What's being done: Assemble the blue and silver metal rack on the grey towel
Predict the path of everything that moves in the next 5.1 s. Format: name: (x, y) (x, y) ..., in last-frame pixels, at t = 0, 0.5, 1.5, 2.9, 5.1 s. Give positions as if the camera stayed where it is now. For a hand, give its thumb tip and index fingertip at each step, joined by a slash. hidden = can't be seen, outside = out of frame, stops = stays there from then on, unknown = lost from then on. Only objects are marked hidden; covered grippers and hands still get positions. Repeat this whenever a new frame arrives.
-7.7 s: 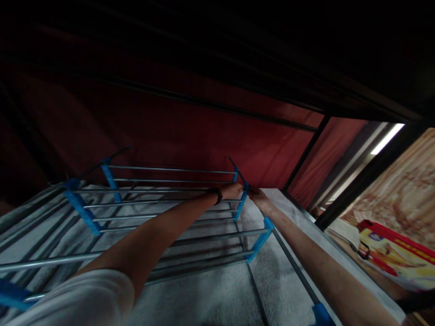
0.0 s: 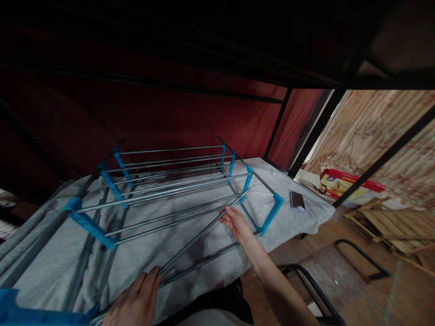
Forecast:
silver metal rod: (194, 241) (190, 230) (184, 221) (178, 211) (190, 201)
left hand: (151, 285)/(158, 271) (152, 265)/(156, 254) (151, 247)/(151, 239) (163, 221)/(168, 215) outside
right hand: (226, 208)/(226, 211) (221, 200)/(221, 204) (219, 197)/(218, 199) (231, 198)/(229, 196) (111, 235)/(104, 230)

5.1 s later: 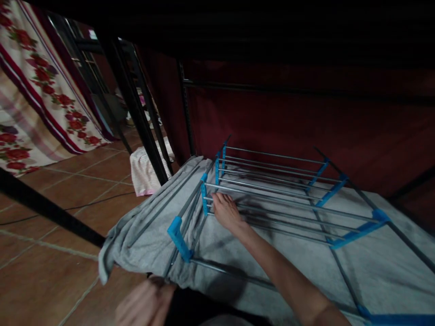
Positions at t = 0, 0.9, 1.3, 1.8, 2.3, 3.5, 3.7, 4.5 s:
blue and silver metal rack: (275, 206) (267, 201) (266, 201) (265, 200) (266, 200) (267, 199) (266, 201) (274, 202)
left hand: (159, 301)/(174, 284) (207, 196)/(211, 197) (207, 199)/(211, 193) (205, 197)/(208, 194) (207, 197)/(210, 190) (210, 204)/(211, 191) (202, 196)/(207, 189) (208, 172)/(211, 177)
right hand: (214, 205)/(210, 199) (209, 199)/(206, 198) (208, 199)/(207, 198) (208, 197)/(207, 198) (210, 198)/(208, 199) (212, 199)/(210, 200) (210, 203)/(207, 193) (223, 190)/(220, 189)

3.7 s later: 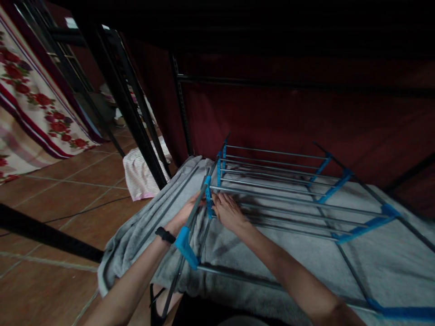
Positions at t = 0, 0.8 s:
left hand: (207, 200)/(212, 192) (212, 174)/(215, 179)
right hand: (215, 206)/(211, 196) (229, 193)/(225, 192)

